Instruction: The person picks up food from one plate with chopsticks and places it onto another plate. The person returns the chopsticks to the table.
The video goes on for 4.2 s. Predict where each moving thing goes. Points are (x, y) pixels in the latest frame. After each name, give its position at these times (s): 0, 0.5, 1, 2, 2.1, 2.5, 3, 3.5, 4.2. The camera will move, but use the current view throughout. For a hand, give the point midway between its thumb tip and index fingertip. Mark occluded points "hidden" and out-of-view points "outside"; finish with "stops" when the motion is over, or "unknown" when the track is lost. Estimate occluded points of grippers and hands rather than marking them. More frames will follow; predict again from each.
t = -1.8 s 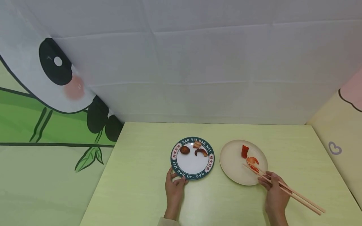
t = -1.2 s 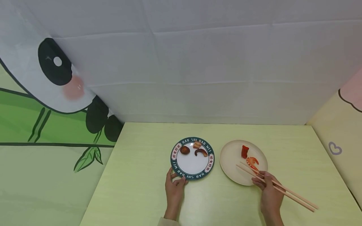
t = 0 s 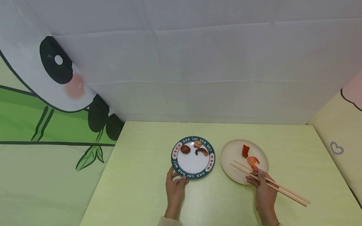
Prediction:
pair of wooden chopsticks: (270, 183) (268, 183) (267, 183) (263, 180) (262, 180) (261, 180) (259, 178) stops
right hand: (250, 168) (248, 168) (246, 168) (243, 166) (243, 166) (242, 166) (240, 165) stops

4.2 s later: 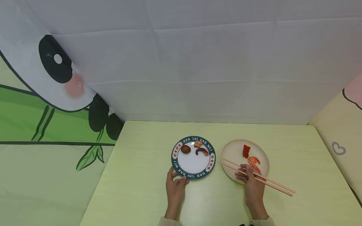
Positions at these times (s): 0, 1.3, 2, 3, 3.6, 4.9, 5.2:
pair of wooden chopsticks: (257, 177) (256, 175) (254, 175) (250, 173) (247, 171) (240, 167) (239, 166)
right hand: (238, 164) (236, 162) (235, 162) (232, 160) (228, 159) (222, 156) (221, 156)

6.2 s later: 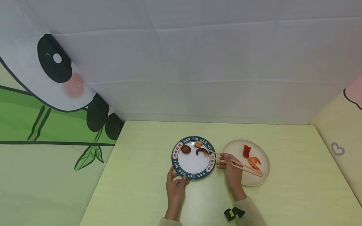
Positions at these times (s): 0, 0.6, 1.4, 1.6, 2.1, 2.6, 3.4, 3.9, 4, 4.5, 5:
pair of wooden chopsticks: (234, 164) (232, 163) (228, 161) (227, 161) (225, 160) (226, 161) (231, 163) (233, 163) stops
right hand: (218, 154) (215, 153) (212, 152) (212, 152) (211, 152) (212, 152) (217, 153) (218, 154) stops

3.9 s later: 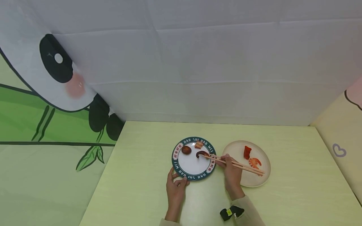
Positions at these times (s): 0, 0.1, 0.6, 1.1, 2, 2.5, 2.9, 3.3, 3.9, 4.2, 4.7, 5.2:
pair of wooden chopsticks: (233, 164) (233, 164) (234, 165) (235, 165) (236, 165) (237, 166) (239, 166) (242, 165) (247, 166) (250, 167) (253, 167) (256, 169)
curled dark brown octopus tentacle: (203, 153) (202, 153) (203, 152) (203, 152) (204, 151) (205, 152) (206, 152) (209, 151) (213, 152) (216, 150) (220, 150) (223, 151)
right hand: (219, 155) (219, 155) (220, 156) (221, 156) (223, 156) (224, 156) (225, 155) (228, 155) (233, 156) (237, 156) (240, 156) (243, 157)

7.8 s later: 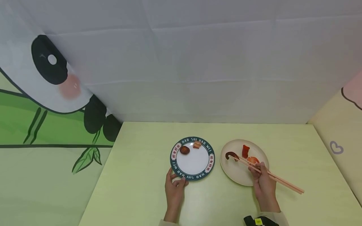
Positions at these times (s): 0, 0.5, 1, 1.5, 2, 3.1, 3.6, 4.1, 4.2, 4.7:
pair of wooden chopsticks: (266, 174) (268, 175) (269, 175) (272, 177) (274, 179) (277, 180) (278, 181) stops
curled dark brown octopus tentacle: (232, 154) (234, 154) (235, 155) (237, 157) (238, 158) (239, 160) (240, 162) stops
right hand: (254, 161) (255, 162) (257, 162) (259, 164) (260, 165) stops

